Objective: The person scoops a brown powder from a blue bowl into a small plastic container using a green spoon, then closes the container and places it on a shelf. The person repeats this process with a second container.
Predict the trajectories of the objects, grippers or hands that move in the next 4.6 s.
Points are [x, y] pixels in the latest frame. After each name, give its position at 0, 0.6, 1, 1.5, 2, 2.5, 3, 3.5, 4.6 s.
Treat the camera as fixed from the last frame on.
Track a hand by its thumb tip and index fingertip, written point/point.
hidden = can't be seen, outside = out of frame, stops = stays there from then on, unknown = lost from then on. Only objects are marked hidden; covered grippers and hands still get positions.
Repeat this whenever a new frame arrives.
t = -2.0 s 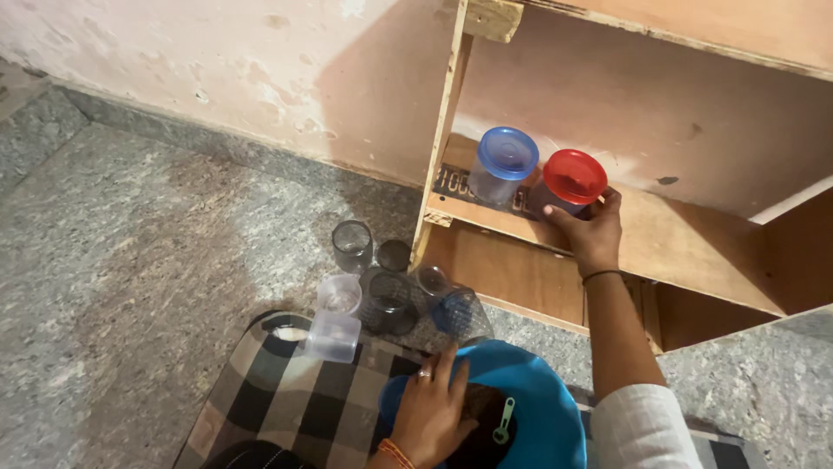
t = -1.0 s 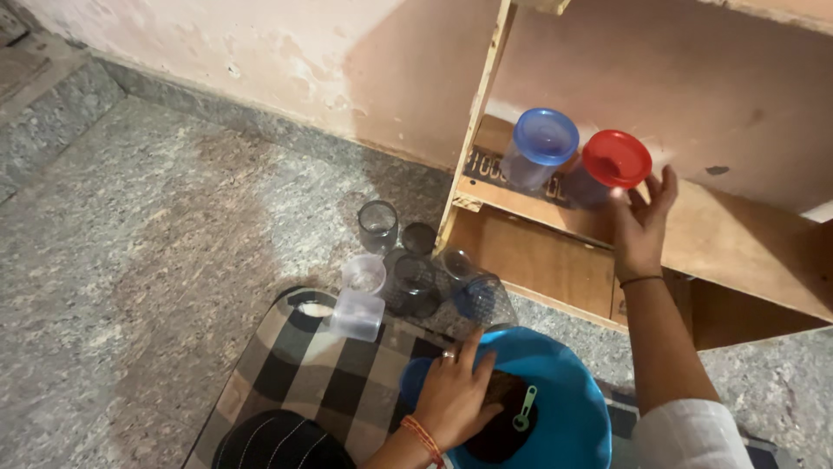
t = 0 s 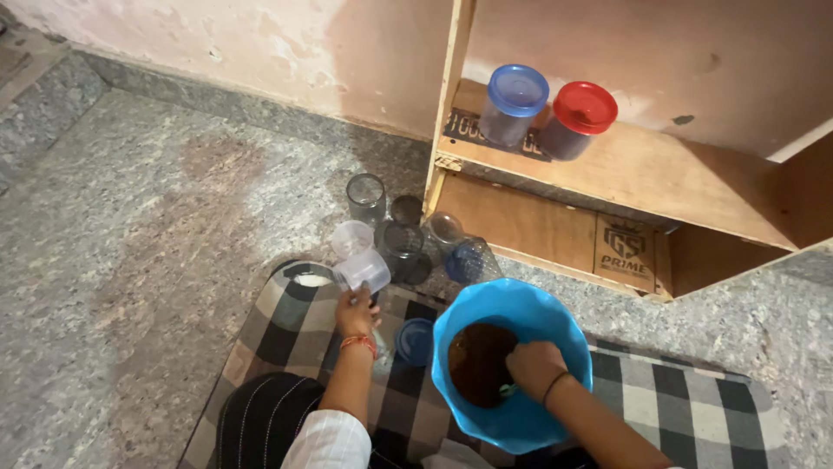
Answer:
clear plastic container: [362, 272] [457, 297] [491, 322] [493, 319] [488, 314] [491, 316] [500, 325] [502, 326] [490, 311]
small green spoon: [508, 388] [498, 360] [491, 370] [481, 383] [495, 374] [541, 370] [548, 329] [530, 325] [485, 376]
left hand: [365, 281]/[363, 288] [464, 322]/[422, 264] [511, 360]/[461, 269] [515, 356]/[479, 282] [512, 353]/[470, 279] [509, 352]/[475, 279] [511, 362]/[490, 290] [514, 365]/[492, 290] [510, 345]/[473, 280]
right hand: [519, 363]/[521, 370] [513, 371]/[515, 377] [494, 375]/[488, 367] [491, 381]/[492, 376] [508, 365]/[497, 364] [557, 359]/[545, 363] [564, 341]/[558, 325] [549, 340]/[551, 331] [507, 374]/[510, 377]

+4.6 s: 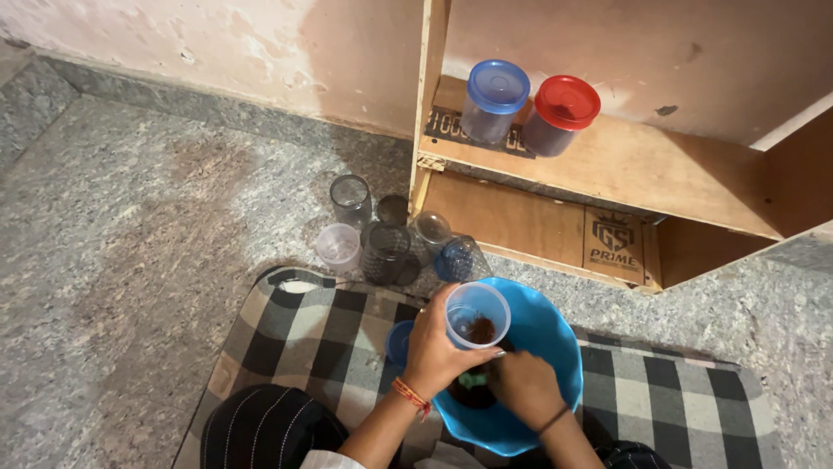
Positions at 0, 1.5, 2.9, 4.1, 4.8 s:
small green spoon: [475, 378] [475, 374] [512, 323] hidden [462, 368]
right hand: [497, 375]/[501, 377] [480, 367]/[477, 372] [537, 336]/[537, 332] [484, 349]/[481, 349] [474, 363]/[472, 367]

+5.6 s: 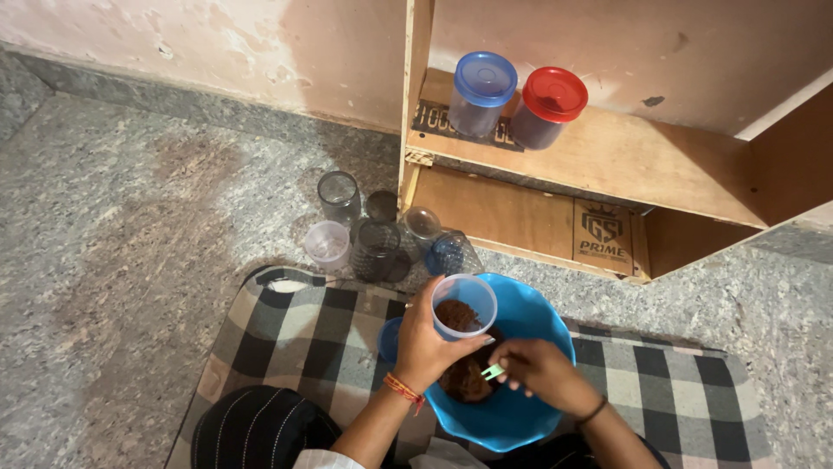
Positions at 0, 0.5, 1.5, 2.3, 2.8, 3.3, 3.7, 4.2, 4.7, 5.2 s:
clear plastic container: [463, 307] [477, 321] [480, 325] [474, 315] [475, 315] [474, 316] [473, 315] [481, 322] stops
small green spoon: [489, 374] [539, 351] [491, 324] [475, 364] [458, 380] [477, 386] [504, 377] [549, 332] [503, 316] [526, 323]
left hand: [488, 338]/[442, 276] [493, 360]/[460, 281] [491, 365]/[468, 288] [493, 349]/[454, 278] [494, 350]/[456, 278] [494, 348]/[454, 279] [493, 349]/[453, 278] [493, 360]/[468, 287] stops
right hand: [502, 361]/[494, 367] [554, 342]/[540, 343] [523, 337]/[517, 329] [494, 362]/[492, 360] [472, 376]/[467, 373] [493, 375]/[485, 378] [524, 365]/[513, 368] [580, 332]/[566, 327] [528, 332]/[527, 324] [550, 339]/[555, 322]

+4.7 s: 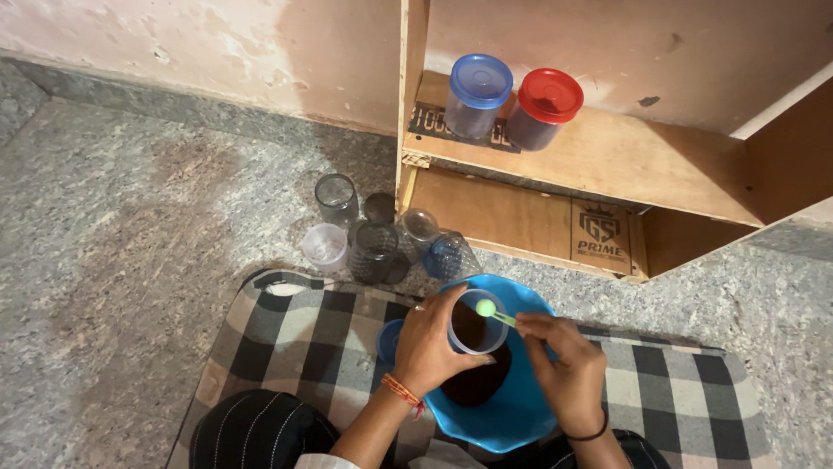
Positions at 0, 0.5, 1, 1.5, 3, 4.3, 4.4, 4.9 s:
small green spoon: [500, 315] [522, 322] [491, 361] hidden [548, 350] [512, 361] [493, 370] [477, 374]
right hand: [525, 331]/[523, 323] [547, 338]/[551, 321] [501, 355]/[502, 360] [486, 370]/[487, 372] [570, 338]/[556, 339] [540, 366]/[535, 356] [513, 369]/[508, 363] [470, 375]/[466, 372]

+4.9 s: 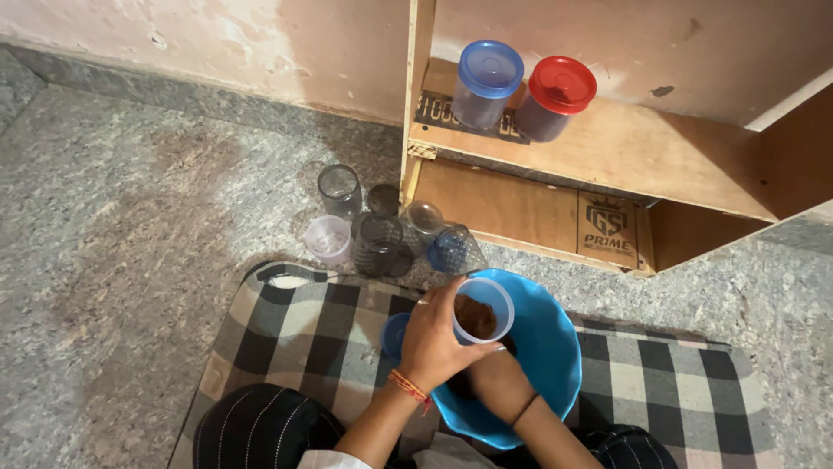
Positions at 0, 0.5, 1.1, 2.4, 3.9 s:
small green spoon: [480, 367] [464, 370] [508, 370] [548, 325] [463, 364]
right hand: [472, 367]/[469, 364] [479, 365]/[483, 361] [525, 360]/[516, 361] [575, 340]/[576, 331] [478, 359]/[476, 352]

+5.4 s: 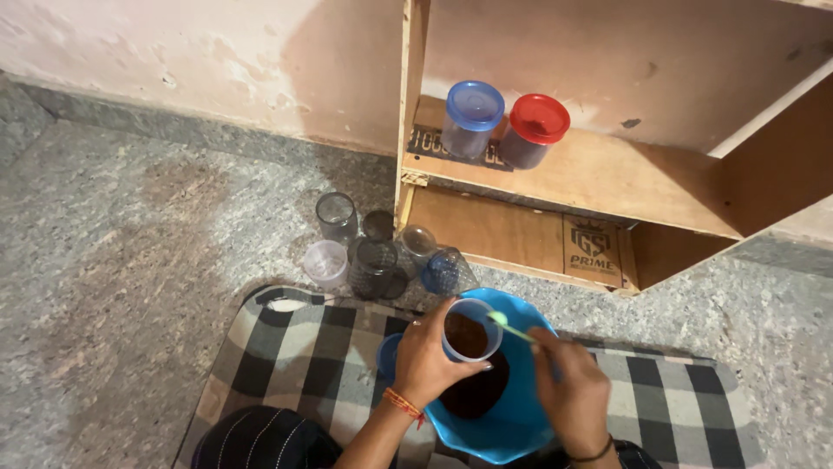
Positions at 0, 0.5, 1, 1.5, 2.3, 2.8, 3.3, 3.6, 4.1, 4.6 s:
small green spoon: [512, 328] [480, 379] [464, 398] [510, 394] [505, 341] [527, 340] [472, 375] [466, 382] [456, 394] [477, 396]
right hand: [537, 345]/[536, 333] [491, 381]/[492, 384] [484, 390]/[476, 387] [530, 381]/[521, 384] [528, 354]/[527, 345] [548, 355]/[551, 344] [491, 372]/[489, 365] [466, 383]/[463, 376] [469, 387]/[465, 388] [492, 387]/[483, 389]

